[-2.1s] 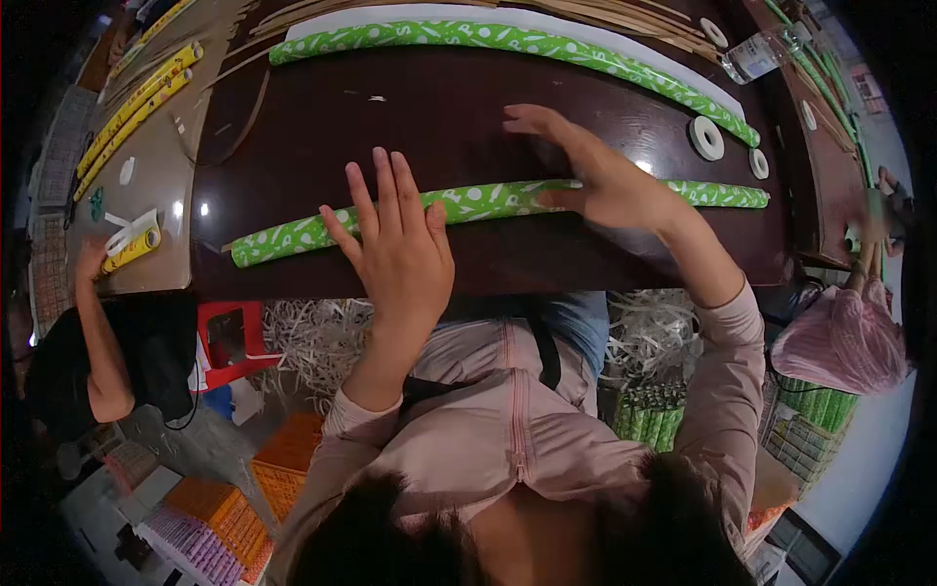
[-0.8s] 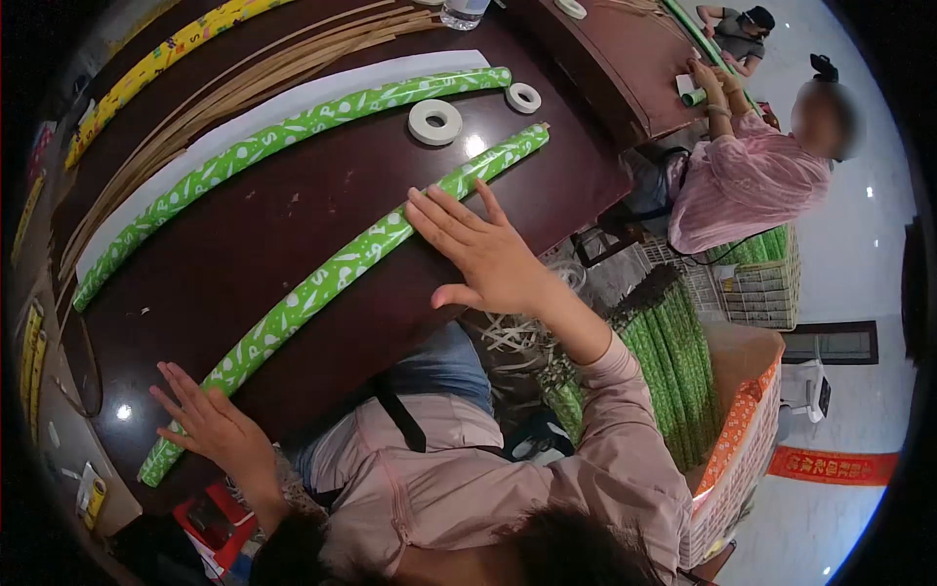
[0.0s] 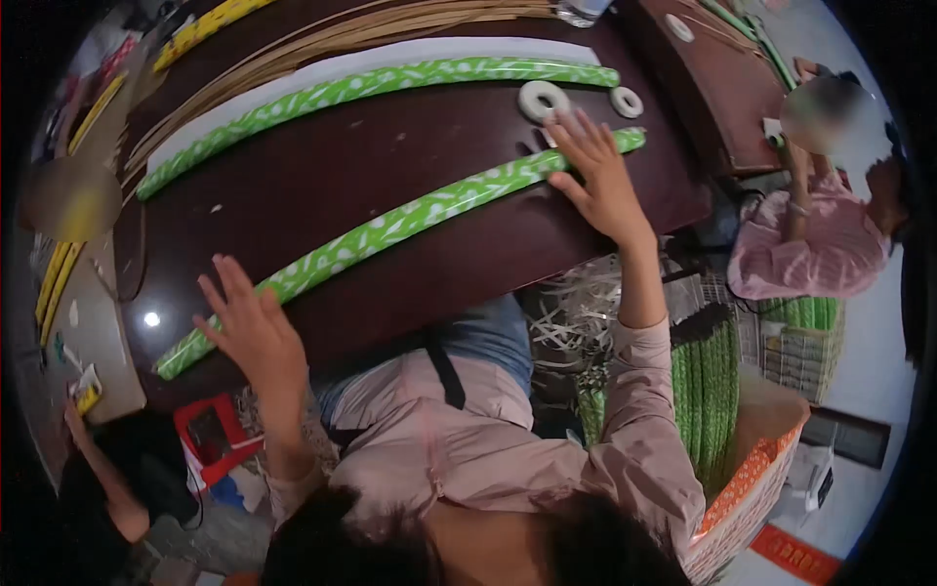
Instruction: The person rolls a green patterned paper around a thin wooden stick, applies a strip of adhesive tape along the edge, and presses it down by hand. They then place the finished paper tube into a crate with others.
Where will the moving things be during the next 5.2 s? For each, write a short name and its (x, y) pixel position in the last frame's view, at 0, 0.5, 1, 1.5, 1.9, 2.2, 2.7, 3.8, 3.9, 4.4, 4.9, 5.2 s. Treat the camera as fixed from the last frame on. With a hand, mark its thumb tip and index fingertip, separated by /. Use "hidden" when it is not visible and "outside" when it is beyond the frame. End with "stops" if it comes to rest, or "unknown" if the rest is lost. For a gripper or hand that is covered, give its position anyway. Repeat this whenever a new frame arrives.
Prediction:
green patterned paper tube: (425, 211) (322, 256) (360, 264) (646, 245) (662, 412) (671, 424) (675, 411) (668, 423) (673, 407) hidden hidden hidden
green patterned paper roll with white edge: (373, 81) (373, 81) (373, 81) (373, 81) (373, 81) (373, 81) (373, 81) (373, 81) (373, 81) (364, 82) (339, 115) (330, 221)
left hand: (261, 291)/(230, 256) (166, 371)/(149, 354) (155, 392)/(133, 380) unknown
right hand: (544, 177)/(547, 122) (546, 152)/(542, 117) (565, 209)/(580, 171) (609, 393)/(626, 385) (622, 394)/(609, 390) (656, 381)/(642, 375) (688, 382)/(669, 380) (661, 349)/(670, 350) (670, 338)/(674, 343) (445, 90)/(438, 40) (443, 85)/(416, 50) (483, 177)/(471, 158)

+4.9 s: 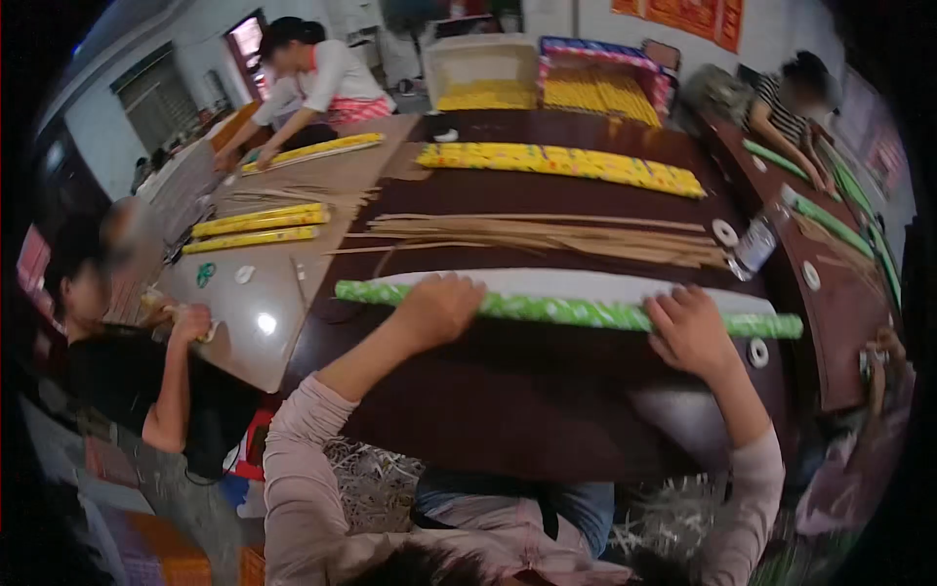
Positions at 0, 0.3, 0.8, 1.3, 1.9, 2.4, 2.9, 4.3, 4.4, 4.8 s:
green patterned paper roll with white edge: (564, 312) (533, 390) (553, 443) (574, 455) (546, 457) (563, 460) (554, 457) (594, 452) (593, 452) (556, 455)
small white tape roll: (757, 352) (757, 352) (757, 352) (757, 352) (757, 352) (757, 352) (757, 352) (760, 354) (759, 353) (556, 402)
left hand: (463, 306)/(476, 292) (436, 375)/(438, 365) (449, 413)/(467, 408) (450, 430)/(469, 419) (457, 448)/(466, 429) (472, 458)/(486, 434) (477, 462)/(492, 428) (463, 452)/(479, 431) (467, 454)/(484, 432) (478, 454)/(488, 434)
right hand: (655, 335)/(649, 305) (660, 408)/(661, 396) (648, 451)/(651, 445) (621, 470)/(635, 458) (617, 461)/(608, 450) (610, 468)/(609, 445) (607, 473)/(602, 444) (765, 353)/(771, 350) (756, 358)/(763, 356) (573, 403)/(563, 401)

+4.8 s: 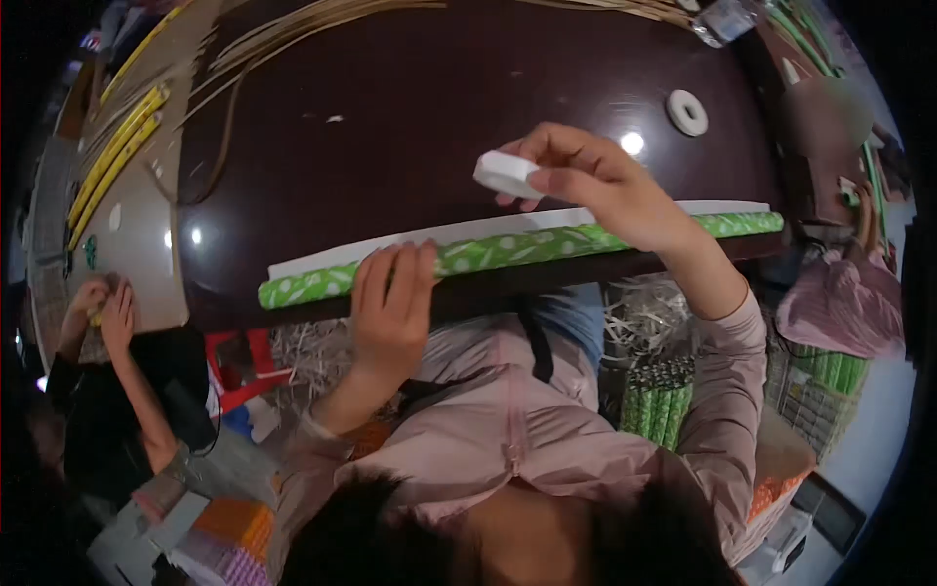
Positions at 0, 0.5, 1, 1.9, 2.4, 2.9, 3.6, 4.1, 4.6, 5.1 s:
green patterned paper roll with white edge: (527, 249) (510, 253) (491, 256) (476, 265) stops
small white tape roll: (509, 174) (393, 210) (388, 249) (396, 248) (402, 239) hidden hidden hidden hidden hidden
left hand: (421, 276)/(424, 245) (433, 287)/(416, 251) (367, 289)/(344, 258) (302, 276)/(279, 280) (290, 284)/(252, 280) (259, 278)/(239, 265) (269, 272)/(244, 233) (268, 270)/(244, 231) (268, 269)/(246, 232) (240, 270)/(226, 242)
right hand: (541, 168)/(523, 168) (385, 208)/(387, 214) (398, 287)/(385, 257) (399, 291)/(381, 274) (390, 270)/(380, 253) (398, 261)/(383, 250) (400, 249)/(392, 240) (399, 250)/(394, 238) stops

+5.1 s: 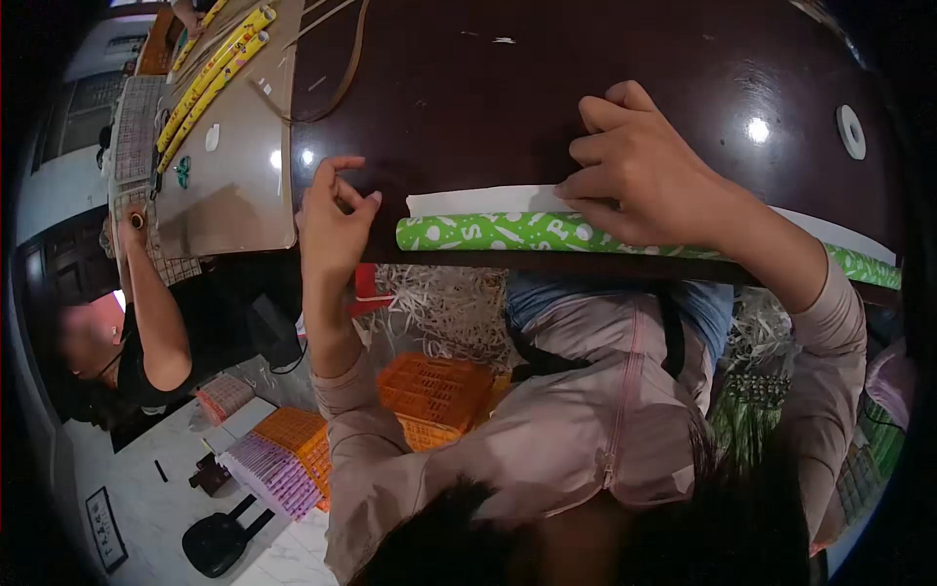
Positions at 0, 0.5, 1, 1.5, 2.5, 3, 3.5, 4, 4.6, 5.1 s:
small white tape roll: hidden hidden hidden (810, 198) (832, 229) (828, 230) (829, 228) (829, 227) (876, 247) (888, 257)
left hand: (369, 197)/(354, 164) (421, 238)/(431, 201) (549, 242)/(542, 193) (545, 243)/(546, 197) (540, 234)/(540, 194) (542, 234)/(541, 191) (611, 245)/(608, 200) (784, 272)/(772, 224) (804, 277)/(803, 225) (800, 273)/(800, 219)
right hand: (583, 203)/(587, 194) (580, 201)/(587, 194) (579, 205)/(582, 193) (791, 202)/(803, 172) (808, 223)/(826, 226) (807, 221)/(825, 224) (806, 220)/(823, 223) (807, 219)/(824, 220) (860, 242)/(871, 239) (876, 249)/(886, 254)

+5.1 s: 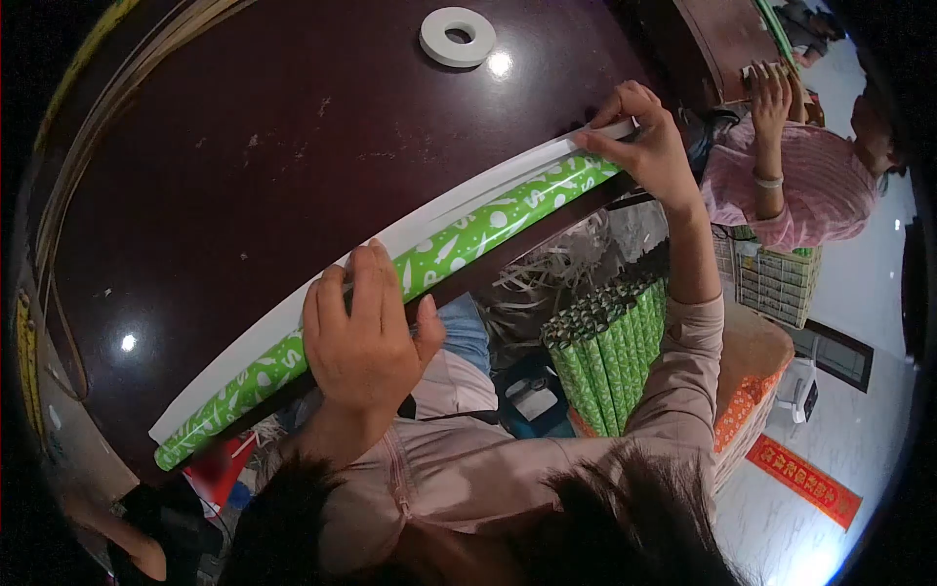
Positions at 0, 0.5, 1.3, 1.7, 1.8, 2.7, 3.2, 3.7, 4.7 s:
small white tape roll: (612, 130) (606, 131) (495, 205) (494, 203) (494, 201) (639, 139) (631, 136) (628, 141) (637, 161)
left hand: (416, 298)/(376, 242) (418, 296)/(373, 242) (339, 355)/(298, 304) (494, 284)/(451, 232) (511, 269)/(466, 222) (498, 266)/(466, 207) (496, 264)/(464, 207) (498, 267)/(467, 210) (559, 215)/(538, 185)
right hand: (583, 137)/(605, 130) (569, 139)/(597, 130) (480, 196)/(505, 184) (481, 196)/(503, 184) (481, 194)/(505, 183) (605, 153)/(626, 149) stops

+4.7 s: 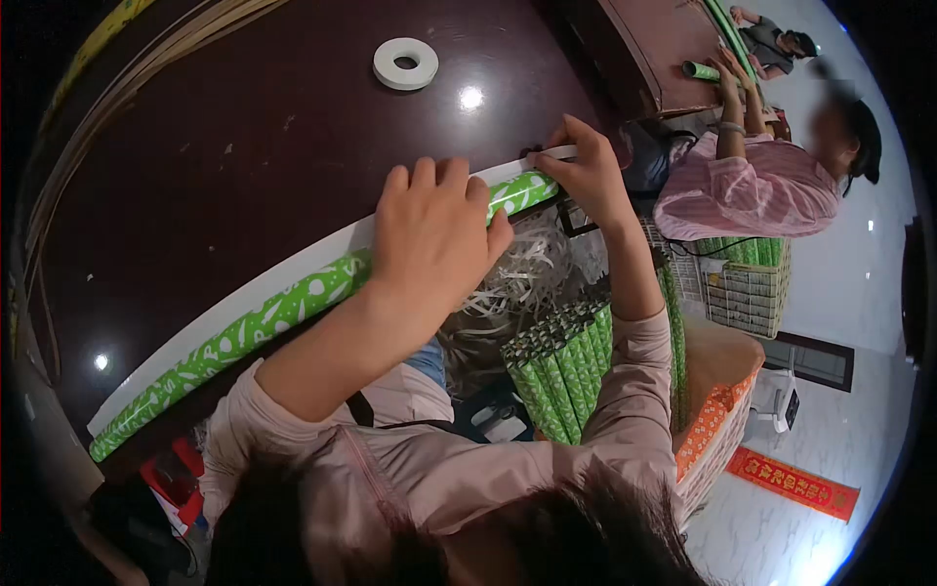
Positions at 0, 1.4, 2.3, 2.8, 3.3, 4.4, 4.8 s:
green patterned paper roll with white edge: (322, 289) (322, 289) (322, 289) (226, 331) (231, 304) (228, 319) (209, 326)
small white tape roll: (558, 152) (553, 150) (494, 41) (475, 18) stops
left hand: (488, 211)/(470, 185) (526, 157)/(519, 156) (534, 132)/(518, 131) (487, 27)/(503, 50) (290, 325)/(266, 274) (187, 394)/(150, 362) (160, 402)/(138, 384)
right hand: (535, 157)/(555, 152) (544, 173)/(543, 164) (518, 59)/(529, 18) (433, 292)/(427, 216) (437, 233)/(458, 187) (260, 369)/(234, 301) (226, 373)/(185, 311)

